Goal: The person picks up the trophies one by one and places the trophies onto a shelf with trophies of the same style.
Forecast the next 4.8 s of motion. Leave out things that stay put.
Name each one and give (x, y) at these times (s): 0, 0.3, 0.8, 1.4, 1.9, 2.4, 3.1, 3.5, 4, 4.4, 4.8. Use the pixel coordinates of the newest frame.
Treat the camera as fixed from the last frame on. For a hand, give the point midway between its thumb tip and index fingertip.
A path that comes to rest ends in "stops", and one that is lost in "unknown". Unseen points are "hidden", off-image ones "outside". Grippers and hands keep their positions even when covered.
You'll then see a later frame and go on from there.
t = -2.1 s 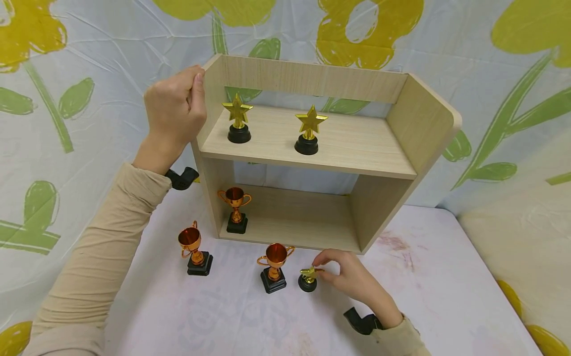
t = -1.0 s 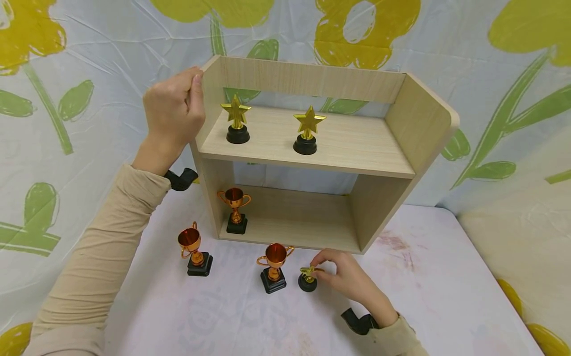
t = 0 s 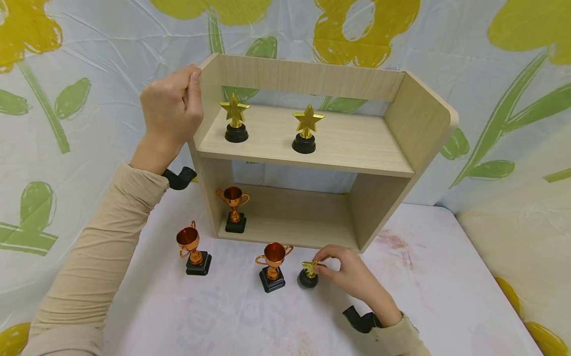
gold star trophy with round black base: (309, 274) (310, 271) (311, 269) (312, 269) (314, 268) (315, 267) (316, 266) (317, 265) (320, 262) (324, 258) (325, 256)
right hand: (322, 268) (324, 265) (326, 263) (326, 262) (328, 262) (331, 261) (333, 260) (333, 258) (337, 256) (342, 253) (343, 251)

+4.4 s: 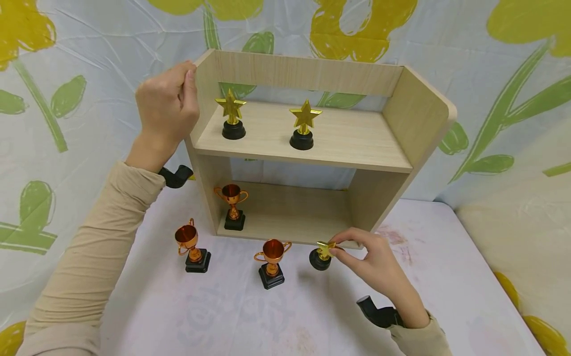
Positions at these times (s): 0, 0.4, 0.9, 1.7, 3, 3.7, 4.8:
gold star trophy with round black base: (322, 255) (323, 253) (326, 250) (328, 247) (332, 240) (332, 236) (336, 226)
right hand: (340, 250) (342, 248) (343, 245) (347, 242) (353, 233) (354, 230) (360, 221)

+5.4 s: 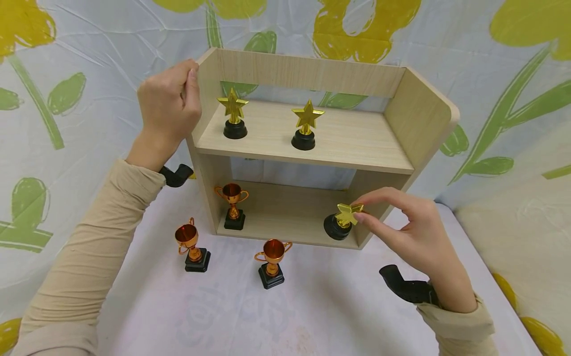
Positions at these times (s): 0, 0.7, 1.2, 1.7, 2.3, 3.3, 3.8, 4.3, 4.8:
gold star trophy with round black base: (343, 221) (348, 214) (353, 203) (358, 190) (366, 172) (367, 145) (367, 140) stops
right hand: (368, 215) (376, 209) (383, 196) (389, 181) (398, 159) (393, 123) (389, 119) (390, 117) (396, 112)

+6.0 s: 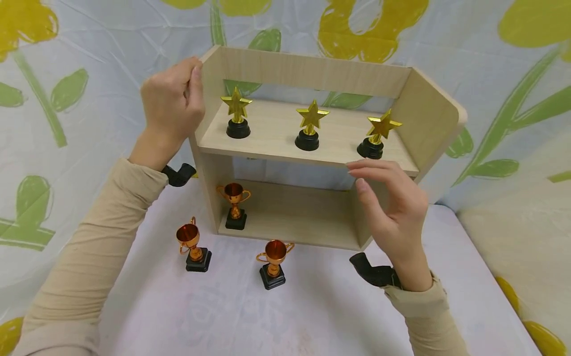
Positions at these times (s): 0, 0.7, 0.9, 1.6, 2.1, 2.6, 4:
copper cup trophy with square black base: (274, 263) (274, 263) (274, 263) (274, 263) (274, 263) (273, 263) (277, 252)
right hand: (367, 176) (336, 214) (328, 222) (306, 236) (288, 244) (282, 251) (287, 240)

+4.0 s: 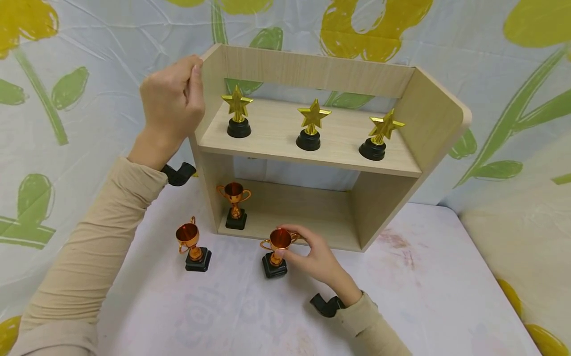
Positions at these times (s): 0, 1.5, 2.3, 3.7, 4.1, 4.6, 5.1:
copper cup trophy with square black base: (277, 252) (290, 216) (291, 210) stops
right hand: (287, 241) (302, 204) (302, 196) (306, 189) (297, 191) (280, 194) (260, 196)

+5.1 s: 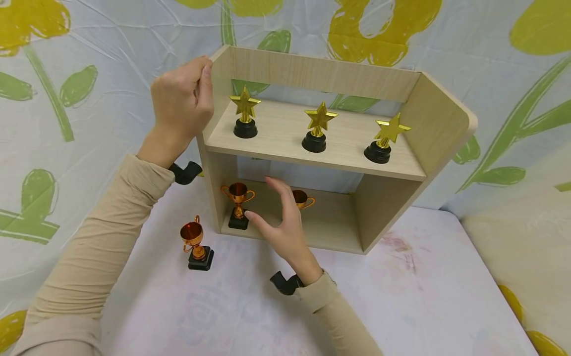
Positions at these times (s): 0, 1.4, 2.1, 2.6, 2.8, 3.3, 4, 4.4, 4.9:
right hand: (265, 196) (204, 231) (198, 242) (197, 238) stops

